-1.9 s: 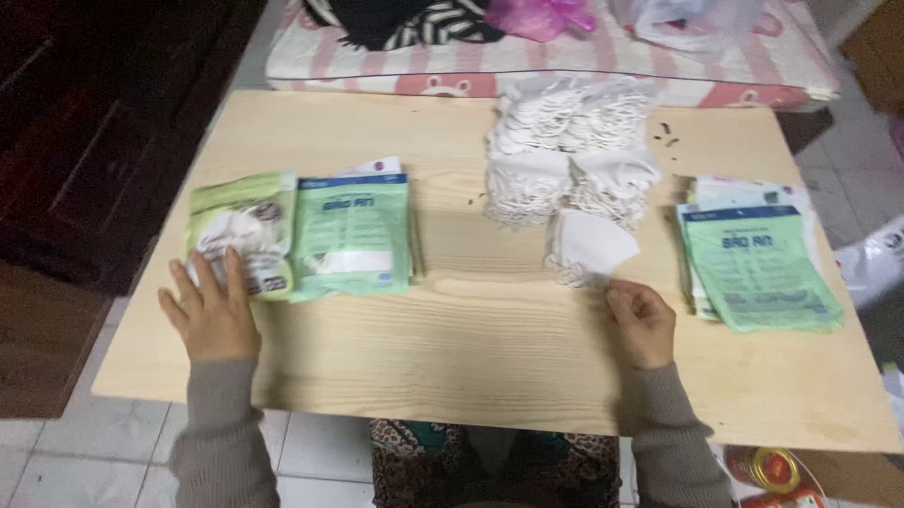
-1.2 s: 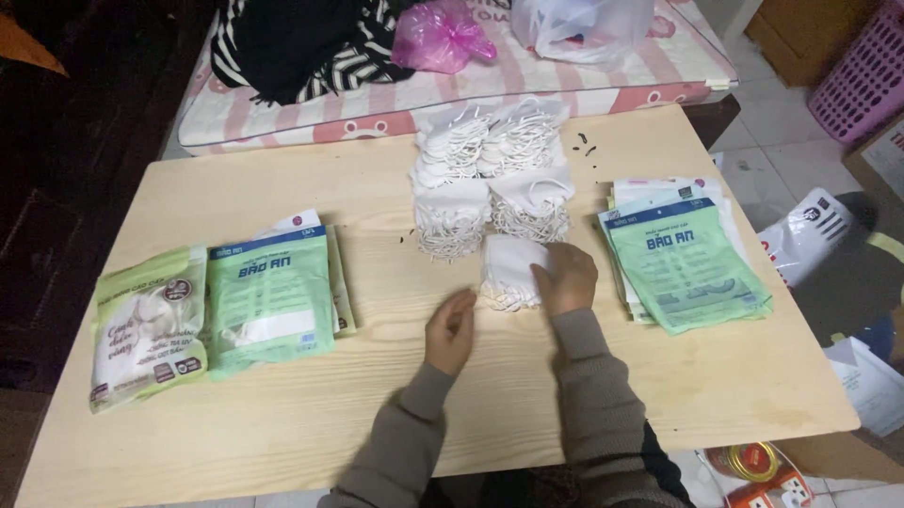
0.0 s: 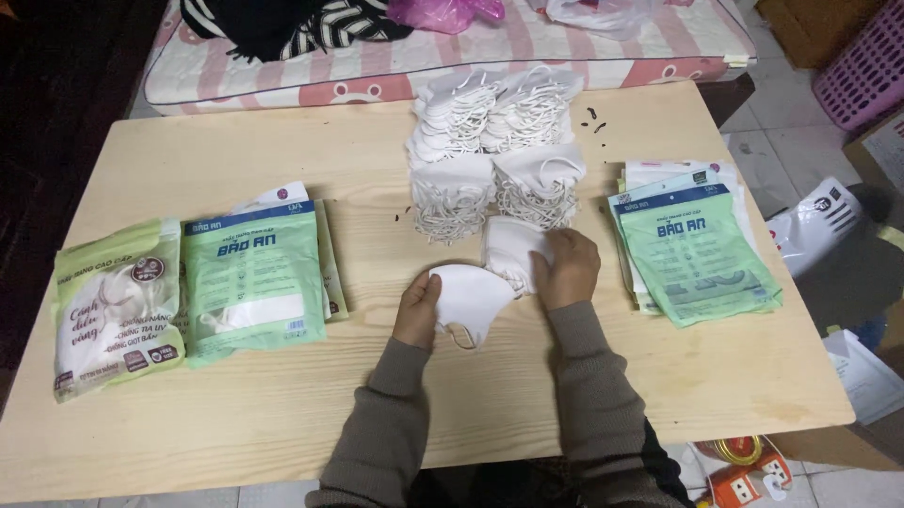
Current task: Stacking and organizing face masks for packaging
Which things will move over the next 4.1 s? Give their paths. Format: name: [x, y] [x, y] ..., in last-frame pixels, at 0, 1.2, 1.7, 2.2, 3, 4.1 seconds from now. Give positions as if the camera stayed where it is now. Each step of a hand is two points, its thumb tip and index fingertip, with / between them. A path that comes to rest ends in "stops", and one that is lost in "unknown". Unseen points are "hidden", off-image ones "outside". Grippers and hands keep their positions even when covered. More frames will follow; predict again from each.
white face mask: hidden [522, 237] [518, 245] [524, 254] [471, 292] hidden
right hand: [533, 253]/[548, 235] [502, 270]/[505, 264] [529, 260]/[552, 231] [565, 237]/[572, 236] [496, 271]/[500, 267] [534, 244]/[544, 241]

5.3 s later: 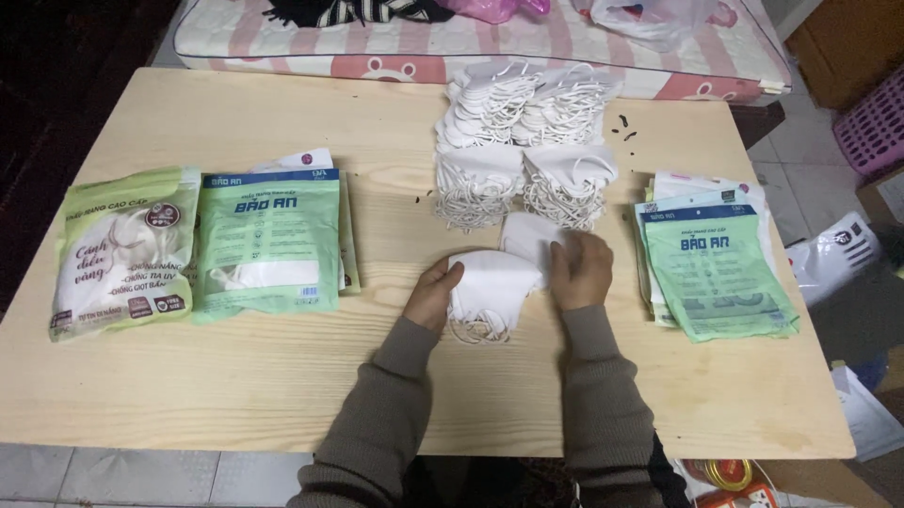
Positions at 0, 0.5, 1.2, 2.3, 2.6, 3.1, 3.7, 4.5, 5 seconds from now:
stack of white face masks: [490, 291] [488, 292] [491, 291] [487, 295] [491, 297] [497, 296] [486, 307] [452, 288] [441, 267]
loose batch of white face masks: [477, 185] [477, 185] [477, 185] [477, 185] [477, 185] [473, 183] [471, 186] [525, 267] [521, 266]
white face mask: [534, 240] [542, 245] [497, 286] hidden hidden hidden hidden hidden hidden
left hand: [456, 266]/[461, 255] [456, 265]/[460, 253] [452, 261]/[462, 255] [464, 268]/[467, 259] [466, 270]/[469, 260] [470, 270]/[472, 260] [472, 273]/[470, 262] [420, 256]/[436, 248] [406, 249]/[416, 238]
right hand: [555, 242]/[569, 232] [579, 240]/[578, 239] [529, 261]/[528, 252] [516, 270]/[518, 263] [534, 241]/[540, 232] [490, 196]/[494, 155] [490, 205]/[474, 166] [533, 341]/[522, 290] [487, 315]/[493, 265]

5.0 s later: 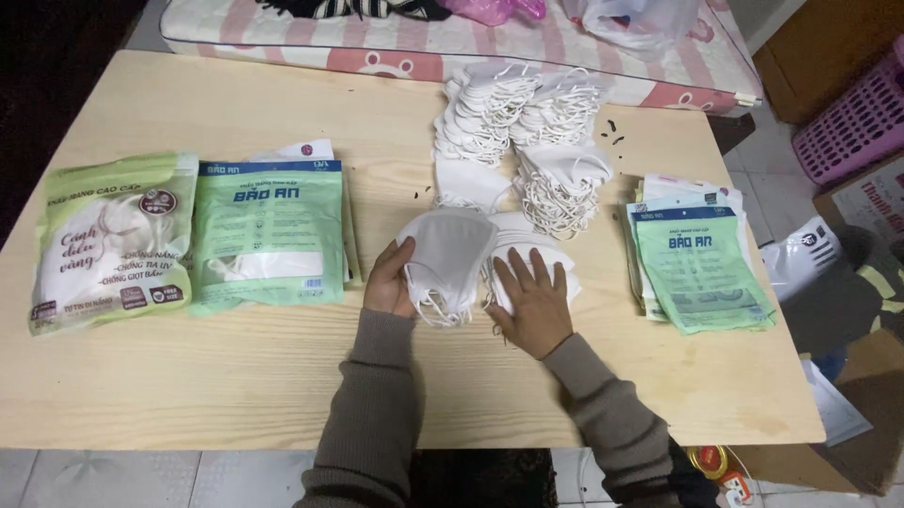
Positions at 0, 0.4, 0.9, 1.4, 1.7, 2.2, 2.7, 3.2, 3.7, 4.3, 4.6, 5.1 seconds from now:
stack of white face masks: [446, 261] [459, 268] [455, 284] [462, 298] [456, 297] [451, 294] [456, 293] [460, 294] [455, 296] stops
white face mask: hidden hidden hidden [532, 278] [528, 278] [510, 297] hidden hidden hidden hidden hidden hidden
white face mask: hidden hidden hidden hidden hidden hidden [536, 277] [535, 281] [516, 310] [489, 301] [494, 297] [473, 302]
left hand: [412, 242]/[421, 232] [422, 249]/[427, 238] [428, 257]/[419, 228] [442, 286]/[456, 267] [436, 281]/[450, 275] [434, 257]/[446, 268] [436, 266]/[437, 265] [435, 267]/[440, 268] [442, 274]/[449, 277] stops
right hand: [489, 309]/[495, 261] [496, 284]/[507, 230] [531, 267]/[535, 247] [538, 262]/[542, 247] [538, 265]/[541, 252] [515, 274]/[515, 257] [538, 276]/[543, 246] [541, 269]/[551, 251] [534, 283]/[539, 269] [494, 273]/[498, 259] [510, 271]/[513, 262] [492, 269]/[490, 257]

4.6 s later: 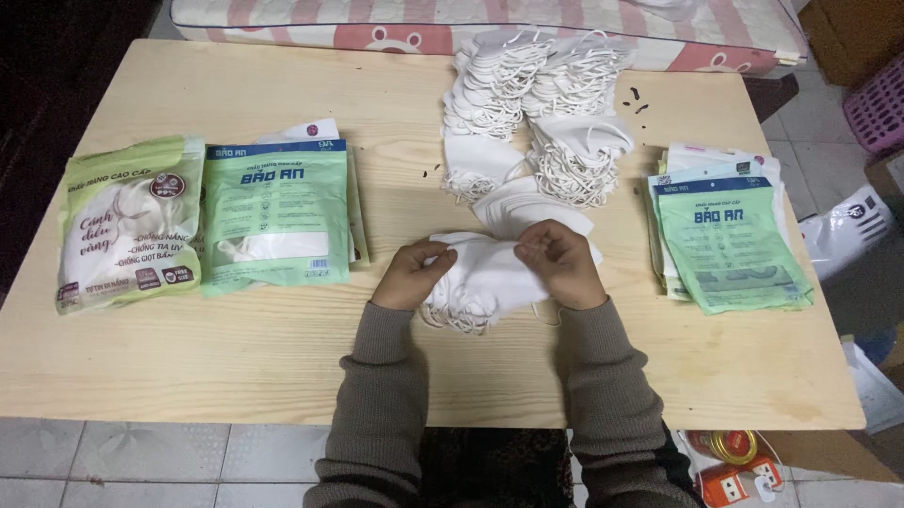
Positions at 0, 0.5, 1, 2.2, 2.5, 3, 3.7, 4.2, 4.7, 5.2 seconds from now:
stack of white face masks: [466, 284] [466, 282] [474, 273] [480, 276] [473, 266] [475, 266] [473, 262] [478, 278] [482, 279] [461, 253]
white face mask: [501, 277] [480, 282] hidden hidden hidden hidden hidden hidden hidden hidden
white face mask: hidden hidden [548, 265] [489, 275] hidden hidden hidden hidden hidden hidden
white face mask: hidden hidden hidden hidden [546, 252] [545, 245] [563, 243] [500, 276] [494, 275] hidden
left hand: [450, 254]/[458, 255] [453, 258]/[455, 260] [439, 243]/[442, 246] [462, 252]/[464, 238] [435, 241]/[438, 228] [441, 239]/[443, 227] [433, 234]/[438, 221] [457, 250]/[463, 237] [481, 267]/[484, 246] [423, 233]/[423, 220]
right hand: [518, 250]/[521, 240] [499, 248]/[497, 236] [555, 258]/[564, 229] [500, 254]/[509, 242] [549, 253]/[565, 228] [552, 253]/[564, 222] [591, 222]/[601, 219] [508, 254]/[512, 242] [502, 250]/[504, 241] [555, 251]/[571, 219]

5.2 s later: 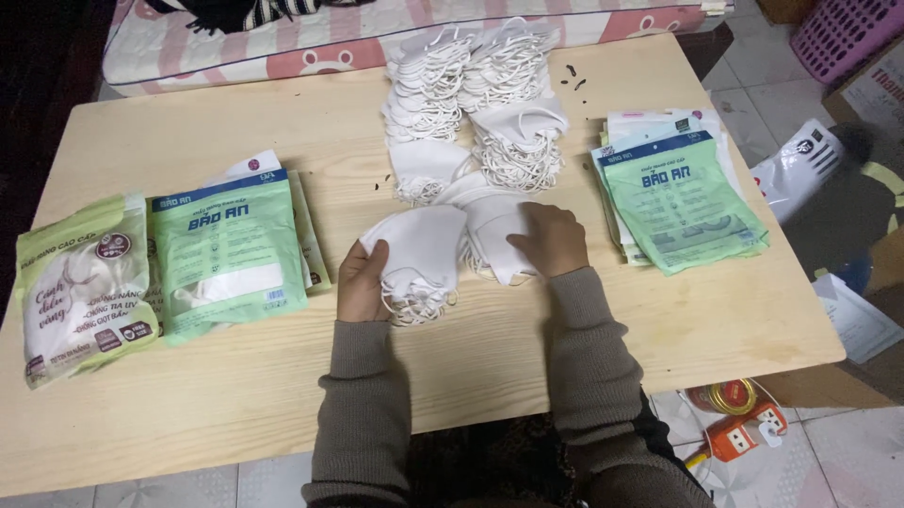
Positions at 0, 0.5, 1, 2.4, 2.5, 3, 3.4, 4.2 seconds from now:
stack of white face masks: [420, 258] [427, 266] [439, 279] [431, 264] [432, 264] [427, 267] [427, 267] [426, 276]
white face mask: [503, 241] [506, 250] [457, 273] hidden hidden hidden hidden hidden
white face mask: hidden hidden hidden [499, 223] [500, 224] [494, 227] [491, 226] [460, 247]
left hand: [378, 245]/[377, 232] [392, 249]/[394, 233] [404, 255]/[412, 241] [410, 259]/[395, 225] [412, 261]/[405, 232] [408, 261]/[411, 239] [405, 263]/[410, 241] [396, 247]/[408, 245]
right hand: [514, 240]/[525, 206] [515, 240]/[520, 217] [472, 250]/[474, 236] [504, 229]/[532, 185] [502, 228]/[528, 186] [519, 216]/[526, 208] [520, 223]/[523, 214] [490, 221]/[491, 214]

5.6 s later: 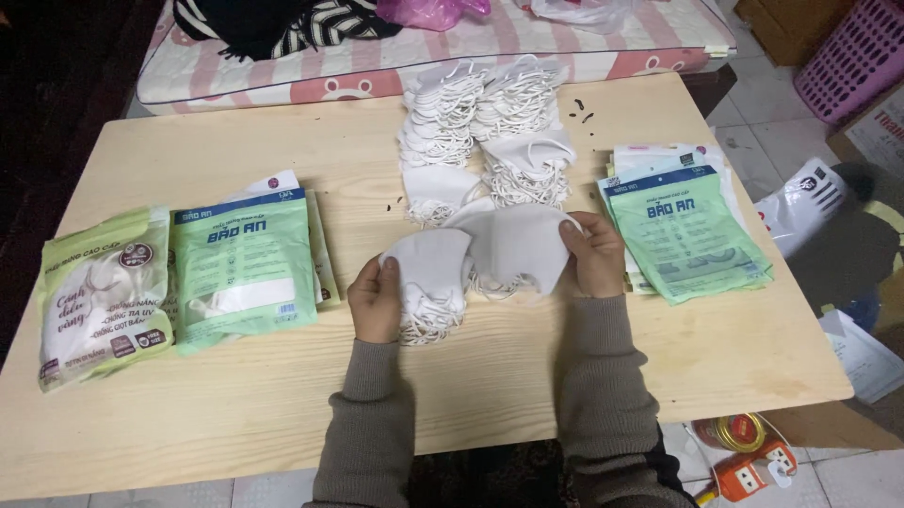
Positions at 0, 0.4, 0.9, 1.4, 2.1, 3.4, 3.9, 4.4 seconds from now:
stack of white face masks: [428, 279] [444, 287] [445, 285] [445, 288] [444, 292] [444, 290] [436, 294] [445, 289]
white face mask: [525, 246] [462, 276] [450, 275] [447, 279] hidden hidden hidden hidden
white face mask: hidden hidden hidden hidden [500, 244] [450, 280] [476, 260] [451, 281]
left hand: [389, 264]/[394, 251] [399, 267]/[416, 266] [400, 268]/[418, 264] [396, 270]/[411, 263] [408, 273]/[416, 265] [402, 269]/[416, 264] stops
right hand: [569, 223]/[573, 216] [494, 246]/[500, 236] [482, 248]/[491, 241] [474, 252]/[480, 245] [515, 249]/[535, 220] [474, 257]/[470, 241] [513, 244]/[506, 226] [486, 252]/[476, 240]

